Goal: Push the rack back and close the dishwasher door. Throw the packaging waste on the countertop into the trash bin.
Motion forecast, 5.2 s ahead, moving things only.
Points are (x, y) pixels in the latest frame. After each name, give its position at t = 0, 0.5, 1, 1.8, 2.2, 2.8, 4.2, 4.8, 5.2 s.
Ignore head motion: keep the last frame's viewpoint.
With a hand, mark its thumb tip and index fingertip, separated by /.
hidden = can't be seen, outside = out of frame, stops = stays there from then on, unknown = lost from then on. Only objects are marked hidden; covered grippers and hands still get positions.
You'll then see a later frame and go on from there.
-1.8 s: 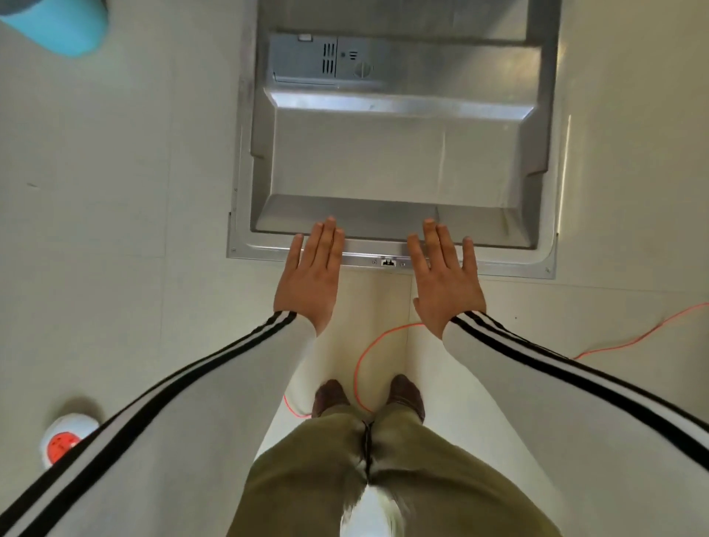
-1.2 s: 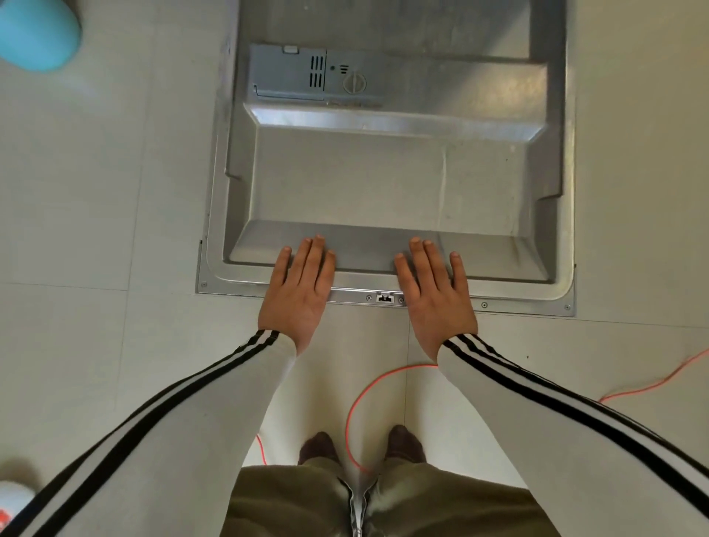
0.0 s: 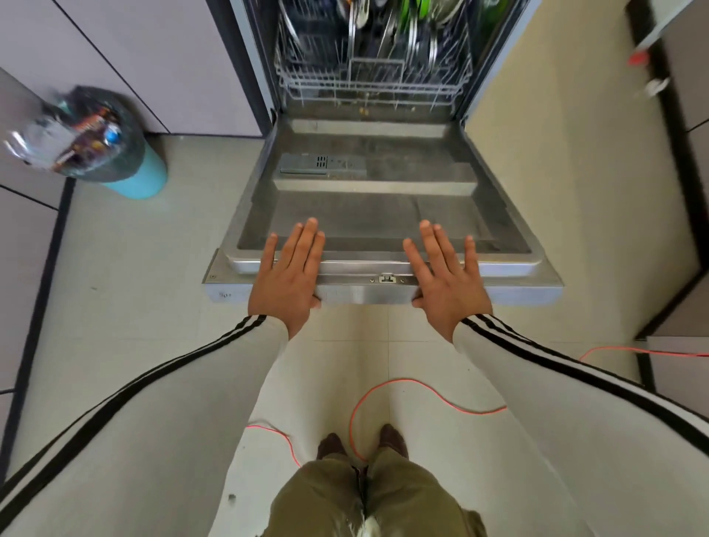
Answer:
silver dishwasher door: (379, 205) (398, 104) outside outside outside outside hidden hidden hidden
left hand: (317, 293)/(313, 228) (306, 143)/(270, 9) outside outside outside outside outside outside outside
right hand: (418, 295)/(415, 235) (463, 142)/(470, 40) outside outside outside outside outside outside outside

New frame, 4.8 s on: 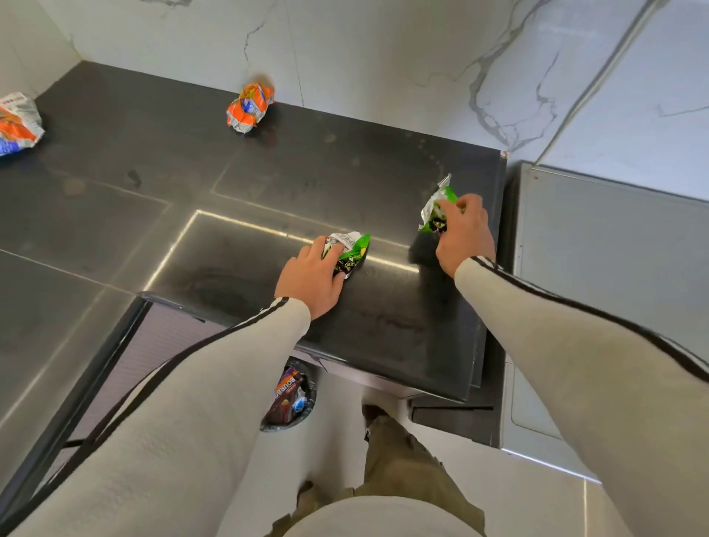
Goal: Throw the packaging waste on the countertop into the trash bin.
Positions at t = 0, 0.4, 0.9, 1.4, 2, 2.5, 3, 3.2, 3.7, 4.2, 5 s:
green and black snack wrapper: (348, 251) (343, 251) (280, 279) (134, 429) (232, 411) (243, 399) (250, 411) (246, 414) (265, 411) stops
green snack wrapper: (439, 208) (426, 203) (366, 254) (218, 403) (284, 404) (279, 409) (274, 414) (274, 414) (274, 414) hidden hidden
left hand: (339, 274)/(336, 249) (338, 272)/(330, 258) (288, 292)/(276, 274) (175, 421)/(170, 401) (251, 414)/(242, 400) (257, 407)/(250, 392) (265, 405)/(265, 392) (270, 404)/(268, 395) (268, 408)/(262, 392) (270, 413)/(269, 399) (247, 430)/(240, 407)
right hand: (448, 239)/(443, 204) (436, 227)/(428, 207) (384, 260)/(371, 251) (246, 400)/(232, 391) (297, 402)/(292, 397) (295, 405)/(297, 406) (274, 430)/(267, 383) (264, 430)/(263, 395) (297, 395)/(291, 387) (301, 391)/(302, 390) (283, 407)/(274, 394)

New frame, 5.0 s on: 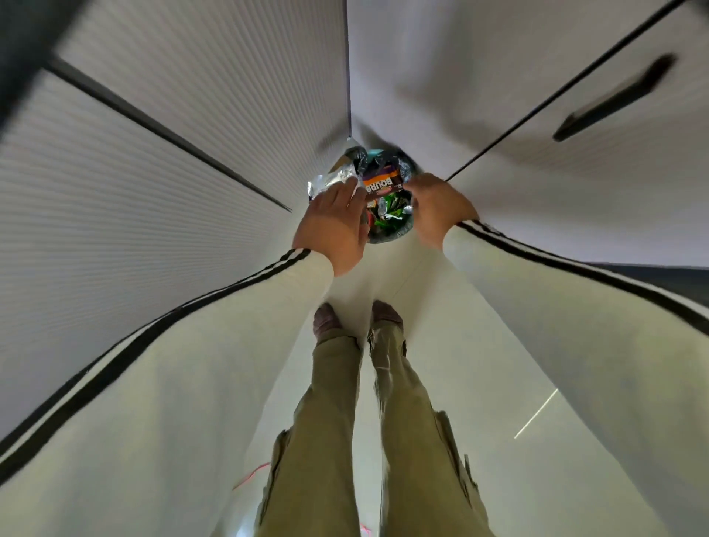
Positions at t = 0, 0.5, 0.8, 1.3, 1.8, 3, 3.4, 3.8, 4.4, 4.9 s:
small orange crumpled wrapper: outside outside outside outside outside outside outside outside (408, 181) (389, 216)
orange, white and blue wrapper: hidden hidden outside outside outside outside outside outside (326, 185) (358, 220)
left hand: (365, 218)/(358, 182) (345, 126)/outside unknown
right hand: (419, 207)/(405, 184) outside unknown

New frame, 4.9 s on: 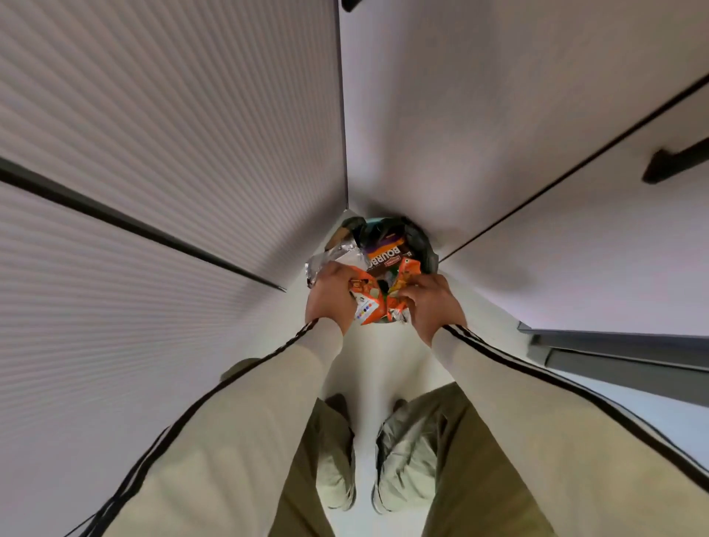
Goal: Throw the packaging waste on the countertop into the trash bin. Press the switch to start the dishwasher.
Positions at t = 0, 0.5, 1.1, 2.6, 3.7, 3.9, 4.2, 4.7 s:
small orange crumpled wrapper: (401, 290) (402, 284) (402, 278) (396, 267) stops
orange, white and blue wrapper: (367, 298) (372, 284) (349, 254) (374, 237) stops
left hand: (345, 295)/(359, 276) (367, 289)/(373, 272) (374, 275)/(376, 268) (365, 299)/(365, 274) unknown
right hand: (409, 305)/(400, 294) (391, 288)/(393, 288) (388, 302)/(382, 296) (435, 316)/(412, 285) unknown

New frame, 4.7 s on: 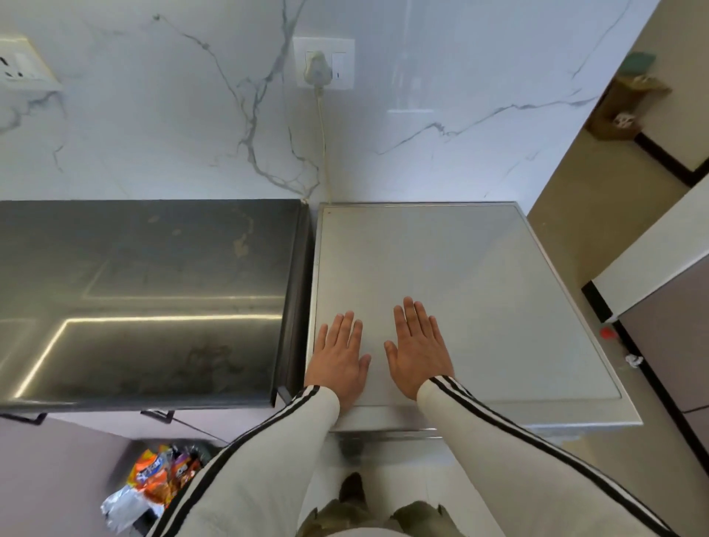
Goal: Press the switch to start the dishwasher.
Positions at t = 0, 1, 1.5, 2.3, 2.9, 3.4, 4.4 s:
left hand: (369, 350)/(356, 316) (346, 279)/(338, 242) (348, 280)/(337, 241) (349, 275)/(334, 245) (359, 360)/(340, 325) (370, 478)/(344, 424) (364, 456)/(333, 415)
right hand: (389, 337)/(402, 302) (338, 113)/(331, 76) (339, 121)/(335, 83) (351, 142)/(344, 109) (377, 308)/(375, 279) (441, 429)/(423, 388) (396, 458)/(394, 431)

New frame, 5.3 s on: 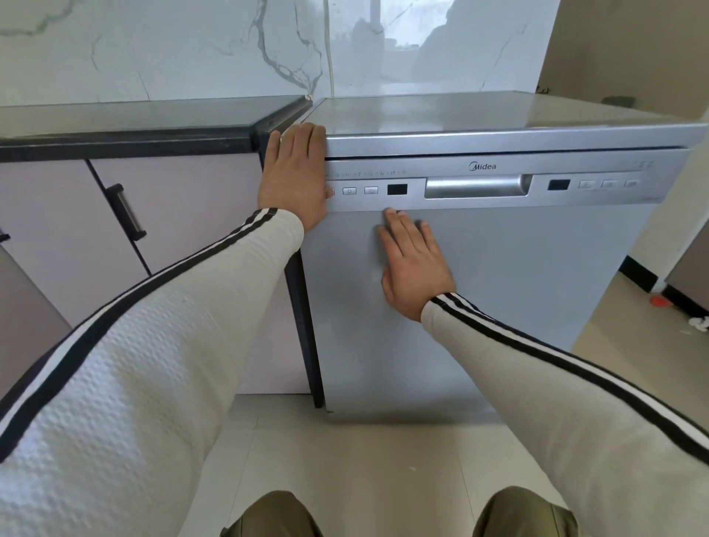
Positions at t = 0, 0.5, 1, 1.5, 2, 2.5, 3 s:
left hand: (327, 191)/(318, 131) (328, 191)/(317, 129) (326, 190)/(315, 127) (328, 187)/(315, 124) (323, 191)/(315, 127) (331, 190)/(316, 131) (366, 35)/(333, 14)
right hand: (393, 272)/(387, 228) (389, 267)/(383, 220) (395, 265)/(387, 217) (403, 271)/(397, 222) (401, 266)/(397, 215) (412, 249)/(421, 201) (430, 47)/outside

